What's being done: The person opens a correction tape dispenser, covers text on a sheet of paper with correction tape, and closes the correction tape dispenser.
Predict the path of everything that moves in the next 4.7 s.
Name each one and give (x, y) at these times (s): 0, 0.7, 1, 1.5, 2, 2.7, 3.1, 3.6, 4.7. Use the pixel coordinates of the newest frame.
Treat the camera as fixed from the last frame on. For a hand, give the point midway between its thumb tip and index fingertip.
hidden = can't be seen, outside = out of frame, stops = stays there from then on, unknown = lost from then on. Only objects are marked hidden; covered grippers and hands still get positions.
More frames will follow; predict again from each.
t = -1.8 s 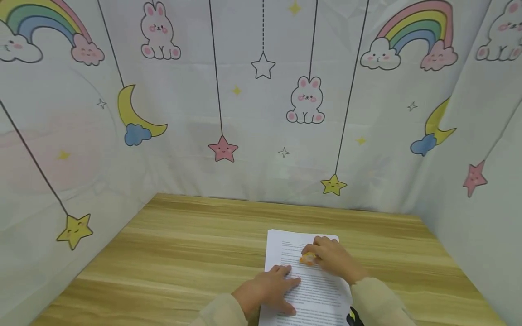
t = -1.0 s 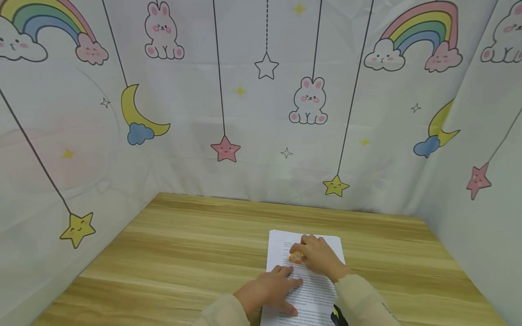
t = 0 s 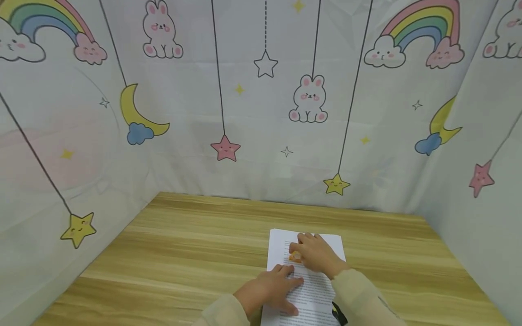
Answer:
orange correction tape dispenser: (296, 257) (297, 257) (300, 258) (305, 258) (310, 259) (316, 259) (317, 260) (332, 252) (327, 260)
right hand: (291, 252) (293, 252) (295, 252) (300, 252) (305, 254) (310, 254) (312, 255) (327, 248) (321, 255)

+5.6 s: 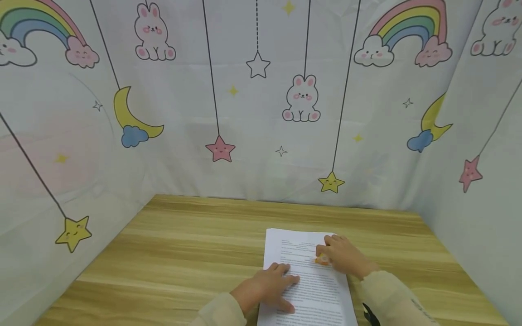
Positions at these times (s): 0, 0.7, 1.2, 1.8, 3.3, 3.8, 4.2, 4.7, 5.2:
orange correction tape dispenser: (323, 259) (329, 260) (333, 260) (339, 261) (320, 258) (307, 261) stops
right hand: (317, 254) (322, 255) (327, 256) (331, 257) (316, 254) (302, 256) stops

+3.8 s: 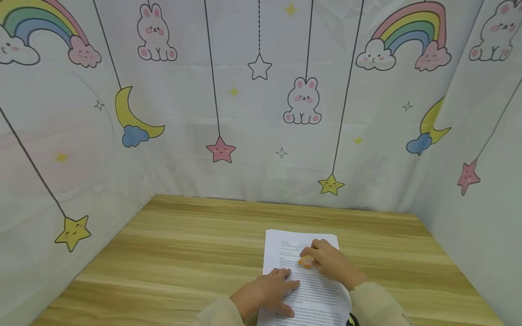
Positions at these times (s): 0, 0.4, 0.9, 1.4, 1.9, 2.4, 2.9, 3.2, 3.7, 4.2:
orange correction tape dispenser: (307, 262) (305, 263) (304, 263) (306, 263) (309, 264) (313, 264) (316, 264) (319, 264) stops
right hand: (302, 257) (300, 258) (298, 258) (300, 258) (304, 257) (308, 258) (311, 257) (314, 258) (316, 258) (318, 260)

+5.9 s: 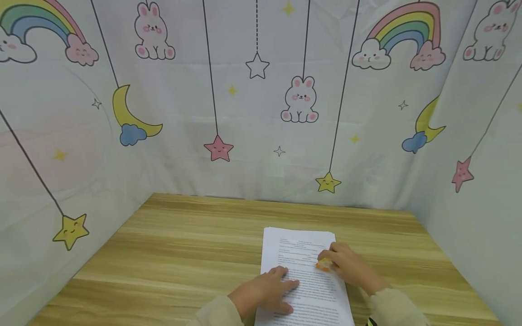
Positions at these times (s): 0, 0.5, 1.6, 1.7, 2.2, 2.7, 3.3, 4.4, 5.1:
orange correction tape dispenser: (325, 264) (323, 264) (329, 265) (331, 266) (336, 266) (338, 267) (349, 267) (327, 259) (321, 253)
right hand: (320, 260) (318, 260) (324, 260) (326, 261) (330, 262) (333, 264) (342, 262) (324, 257) (317, 251)

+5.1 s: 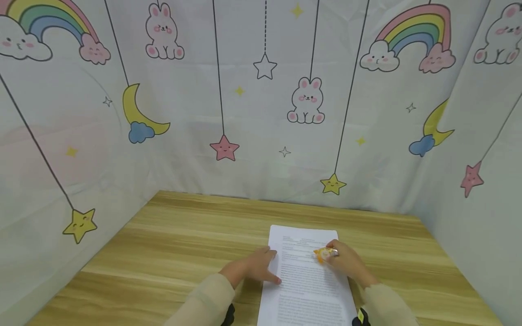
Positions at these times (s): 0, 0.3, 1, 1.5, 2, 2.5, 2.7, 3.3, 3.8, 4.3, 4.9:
orange correction tape dispenser: (325, 254) (325, 252) (299, 258) (290, 259) (289, 258) (293, 259) (296, 259) (305, 261) (308, 260) (327, 258) (322, 263)
right hand: (321, 252) (320, 250) (296, 253) (285, 254) (285, 254) (289, 254) (291, 254) (301, 256) (305, 253) (324, 253) (319, 259)

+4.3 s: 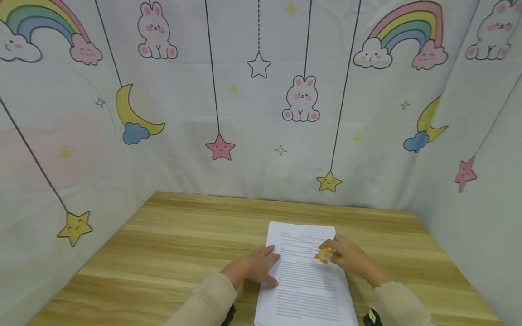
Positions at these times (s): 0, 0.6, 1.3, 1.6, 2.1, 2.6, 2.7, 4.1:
orange correction tape dispenser: (324, 255) (319, 261) (316, 264) (317, 264) (317, 266) (324, 267) (326, 267) (349, 263)
right hand: (320, 250) (315, 256) (313, 259) (312, 260) (312, 261) (318, 262) (319, 262) (341, 259)

